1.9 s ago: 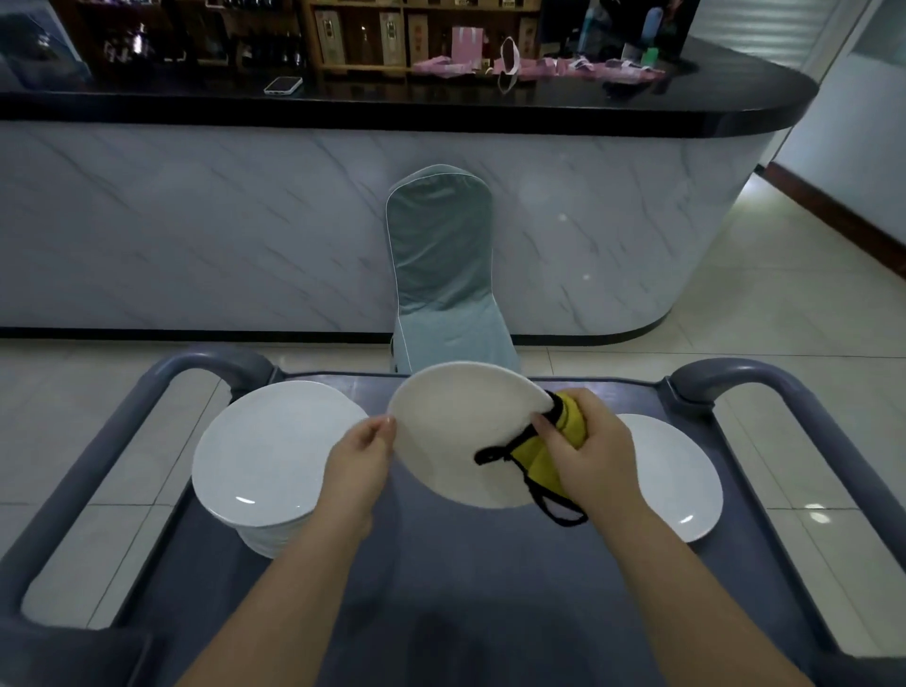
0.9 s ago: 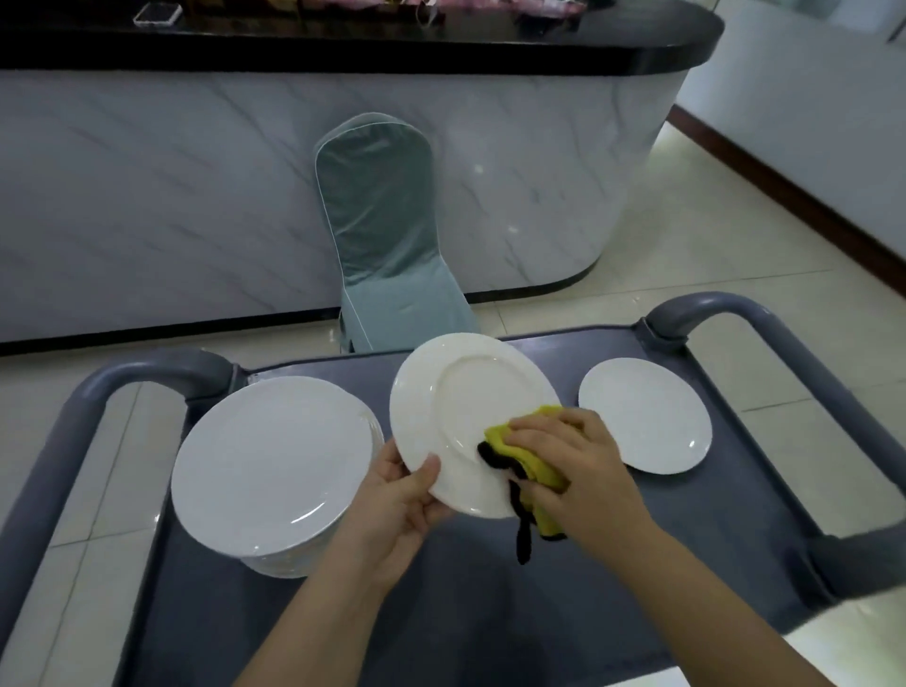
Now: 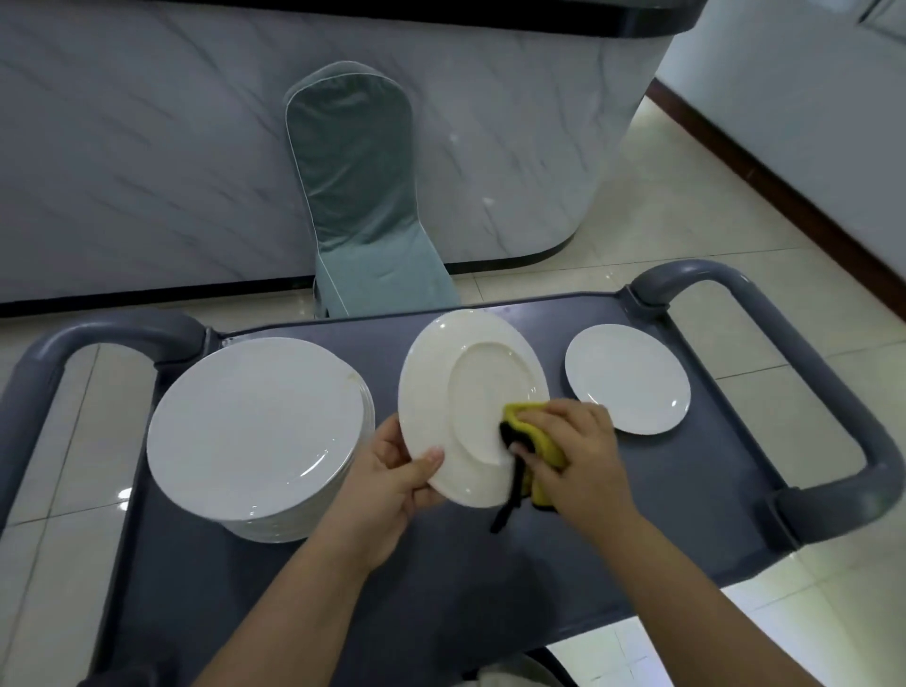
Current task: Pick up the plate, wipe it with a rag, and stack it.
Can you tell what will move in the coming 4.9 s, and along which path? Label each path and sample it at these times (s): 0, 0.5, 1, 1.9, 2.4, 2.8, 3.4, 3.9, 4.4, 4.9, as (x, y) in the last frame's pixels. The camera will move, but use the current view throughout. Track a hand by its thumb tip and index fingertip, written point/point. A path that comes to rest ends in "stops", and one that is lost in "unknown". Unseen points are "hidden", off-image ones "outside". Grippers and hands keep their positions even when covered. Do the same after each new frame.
white round plate: (473, 408) (481, 421) (454, 424) (447, 357) (445, 353) (488, 385) (460, 368) (460, 365) (474, 369) (477, 369)
yellow rag with black trim: (529, 448) (504, 363) (425, 419) (511, 431) (461, 436) (527, 320) (469, 391) (488, 424) (553, 432) (511, 439)
left hand: (441, 453)/(439, 413) (452, 473)/(453, 426) (433, 484)/(430, 437) (421, 398)/(414, 368) (416, 394)/(412, 360) (463, 434)/(463, 385) (433, 420)/(441, 384) (426, 412)/(437, 368) (436, 422)/(444, 376) (443, 424)/(452, 374)
right hand: (512, 437)/(517, 411) (488, 333)/(495, 307) (414, 415)/(401, 380) (504, 428)/(500, 396) (453, 442)/(442, 413) (512, 283)/(517, 260) (459, 392)/(460, 350) (478, 429)/(479, 394) (543, 423)/(542, 398) (513, 447)/(502, 410)

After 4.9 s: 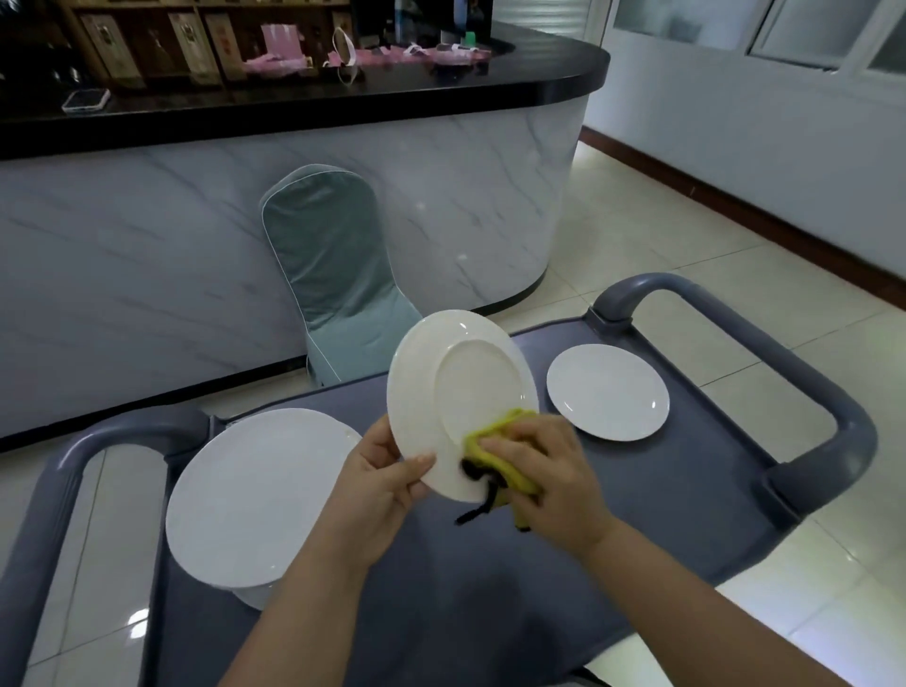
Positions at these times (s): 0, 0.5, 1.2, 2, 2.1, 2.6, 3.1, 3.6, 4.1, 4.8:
white round plate: (462, 405) (480, 403) (606, 335) (592, 391) (590, 392) (608, 388) stops
yellow rag with black trim: (497, 459) (559, 423) (714, 433) (733, 429) (729, 430) (589, 398) (389, 488) (350, 486) (343, 487) (351, 452)
white round plate: (263, 496) (263, 496) (263, 496) (263, 496) (263, 496) (263, 496) (263, 496) (284, 492) (289, 493) (191, 478)
left hand: (431, 455)/(433, 409) (456, 448)/(456, 403) (601, 345)/(626, 310) (597, 446)/(621, 434) (597, 455)/(621, 437) (501, 390)/(489, 377) (233, 575)/(178, 606) (207, 567)/(213, 610) (222, 563)/(220, 601) (65, 513)/(28, 476)
right hand: (502, 467)/(484, 433) (555, 423)/(551, 391) (700, 415)/(702, 389) (712, 418)/(717, 395) (708, 419)/(713, 398) (572, 395)/(563, 367) (371, 498)/(352, 468) (329, 492)/(317, 465) (324, 488)/(314, 465) (328, 452)/(319, 427)

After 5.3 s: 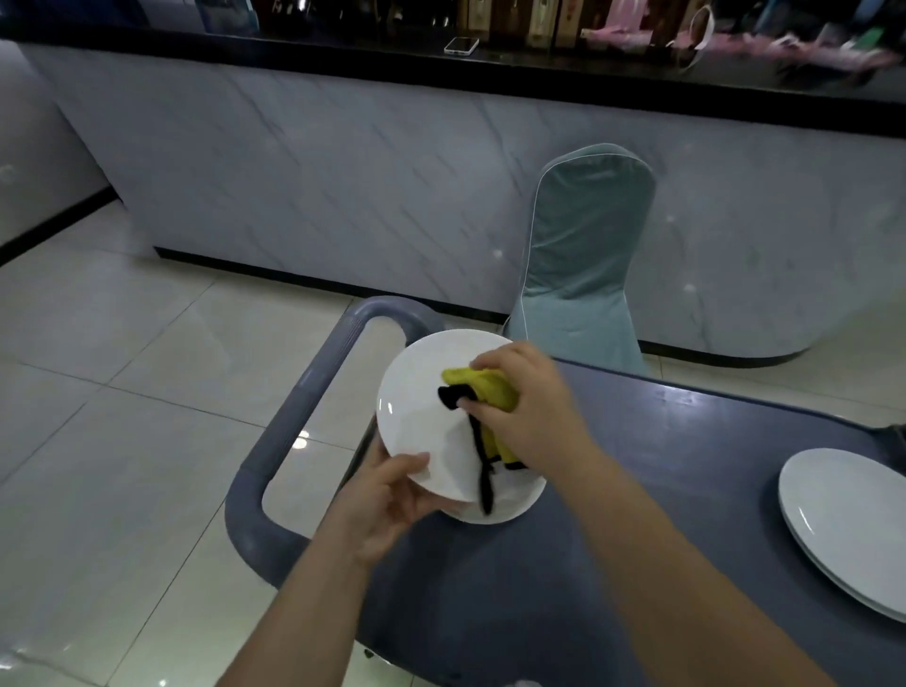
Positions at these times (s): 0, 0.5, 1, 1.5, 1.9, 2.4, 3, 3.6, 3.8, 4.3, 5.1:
yellow rag with black trim: (484, 407) (612, 393) (710, 420) (718, 402) (791, 412) (728, 389) (732, 466) (817, 409) (716, 449) (734, 484) (779, 424)
white round plate: (453, 415) (561, 439) (629, 477) (660, 459) (692, 465) (698, 433) (657, 407) (695, 424) (692, 428) (686, 430) (646, 434)
left hand: (432, 461)/(424, 412) (530, 499)/(536, 434) (602, 537)/(614, 466) (634, 521)/(655, 455) (659, 529)/(686, 462) (665, 487)/(693, 418) (632, 457)/(653, 391) (667, 477)/(701, 409) (666, 468)/(696, 393) (662, 454)/(690, 390) (713, 379)/(690, 385)
right hand: (460, 399)/(471, 367) (610, 405)/(610, 369) (690, 425)/(688, 396) (692, 416)/(695, 382) (755, 424)/(766, 389) (711, 408)/(712, 368) (716, 490)/(702, 452) (789, 413)/(799, 383) (695, 476)/(688, 435) (720, 509)/(714, 474) (767, 388)/(784, 357)

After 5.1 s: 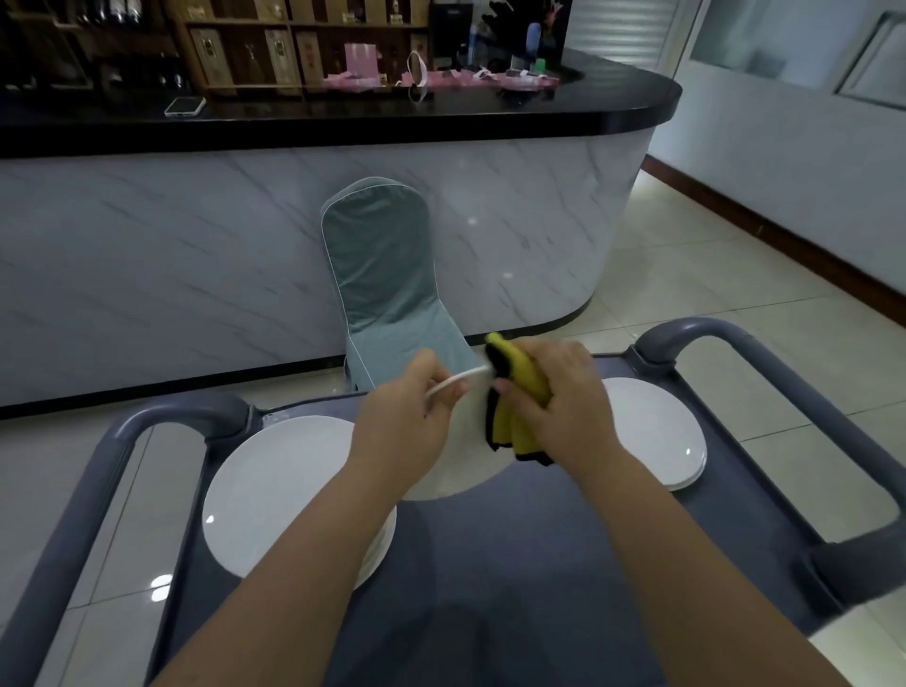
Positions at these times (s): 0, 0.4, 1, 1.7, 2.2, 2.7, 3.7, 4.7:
yellow rag with black trim: (515, 397) (510, 426) (567, 441) (558, 426) (541, 451) (548, 499) (553, 468) (629, 428)
white round plate: (457, 435) (464, 463) (478, 437) (469, 412) (473, 459) (469, 476) (499, 487) (561, 447)
left hand: (458, 380)/(443, 391) (477, 403)/(465, 410) (402, 394)/(405, 412) (394, 344)/(403, 369) (475, 393)/(457, 396) (393, 434)/(398, 459) (507, 424)/(495, 427) (510, 373)/(513, 388)
right hand: (495, 373)/(503, 341) (489, 405)/(497, 371) (543, 397)/(560, 375) (539, 378)/(556, 360) (517, 419)/(528, 392) (539, 452)/(551, 449) (531, 438)/(532, 427) (599, 395)/(599, 373)

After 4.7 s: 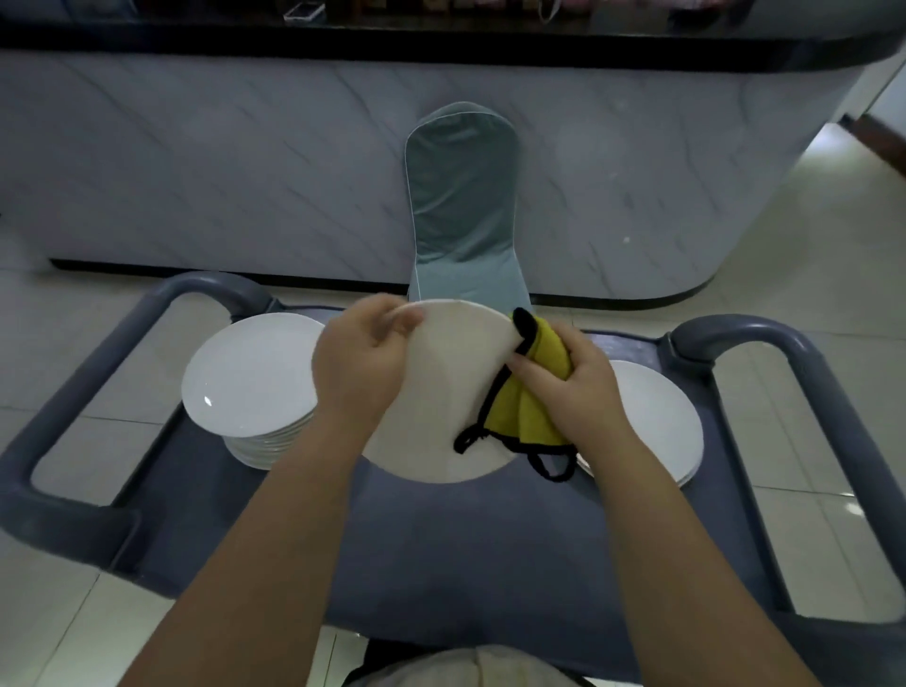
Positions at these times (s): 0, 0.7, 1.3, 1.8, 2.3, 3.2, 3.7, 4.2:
yellow rag with black trim: (528, 395) (508, 435) (463, 425) (499, 423) (550, 387) (537, 374) (553, 355) (413, 438)
white round plate: (444, 391) (458, 426) (482, 395) (468, 372) (484, 384) (498, 427) (511, 450) (462, 459)
left hand: (409, 302)/(414, 320) (412, 421)/(426, 420) (444, 449)/(441, 401) (437, 433)/(427, 384) (454, 442)/(446, 403) (456, 475)/(447, 438) (475, 491)/(459, 451) (439, 501)/(418, 447)
right hand: (505, 351)/(517, 330) (511, 425)/(510, 404) (459, 443)/(451, 395) (493, 418)/(493, 379) (546, 373)/(556, 341) (526, 386)/(535, 354) (542, 347)/(550, 322) (415, 461)/(402, 430)

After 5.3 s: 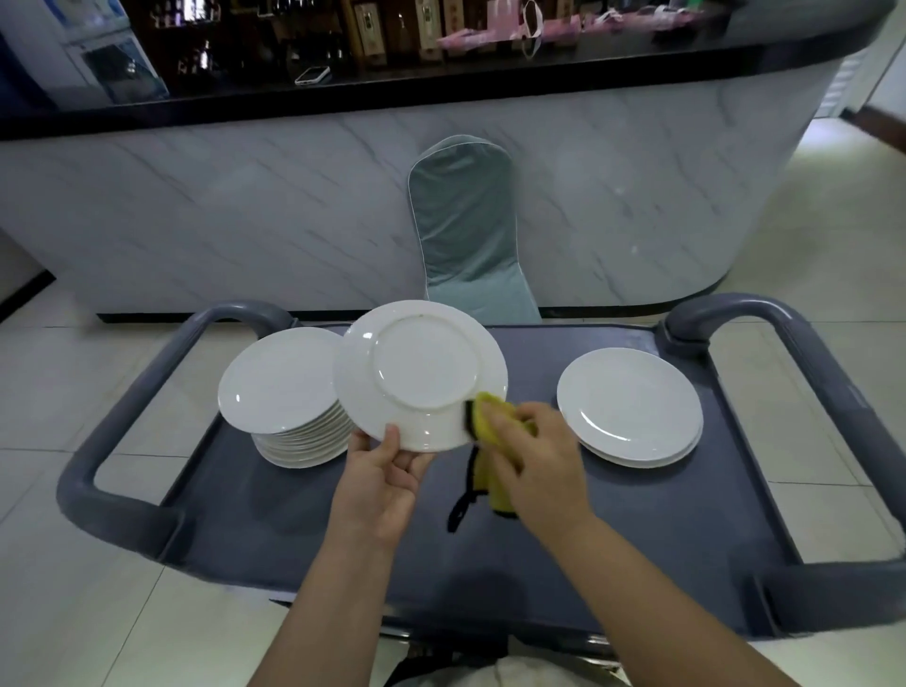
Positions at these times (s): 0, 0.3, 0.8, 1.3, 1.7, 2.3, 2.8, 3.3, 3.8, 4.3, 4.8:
yellow rag with black trim: (493, 448) (480, 450) (445, 422) (559, 426) (605, 467) (742, 487) (696, 491) (449, 411) (340, 419) (334, 409) (345, 401)
white round plate: (420, 375) (436, 373) (450, 368) (497, 369) (559, 356) (622, 362) (622, 401) stops
white round plate: (283, 380) (283, 380) (283, 380) (283, 380) (283, 380) (283, 380) (283, 380) (283, 380) (293, 382) (254, 412) (229, 374)
left hand: (398, 425)/(387, 400) (406, 424)/(396, 395) (419, 415)/(410, 385) (455, 416)/(449, 392) (513, 390)/(514, 374) (591, 401)/(627, 380) (608, 458)/(625, 452) (379, 394)/(376, 385) (243, 407)/(243, 442) (188, 429)/(197, 434) (178, 360)/(160, 337)
right hand: (494, 437)/(487, 402) (475, 449)/(464, 421) (444, 435)/(435, 408) (549, 410)/(550, 381) (598, 456)/(599, 422) (742, 457)/(758, 431) (690, 463)/(708, 438) (437, 396)/(438, 367) (329, 418)/(323, 389) (332, 420)/(325, 391) (339, 410)/(330, 378)

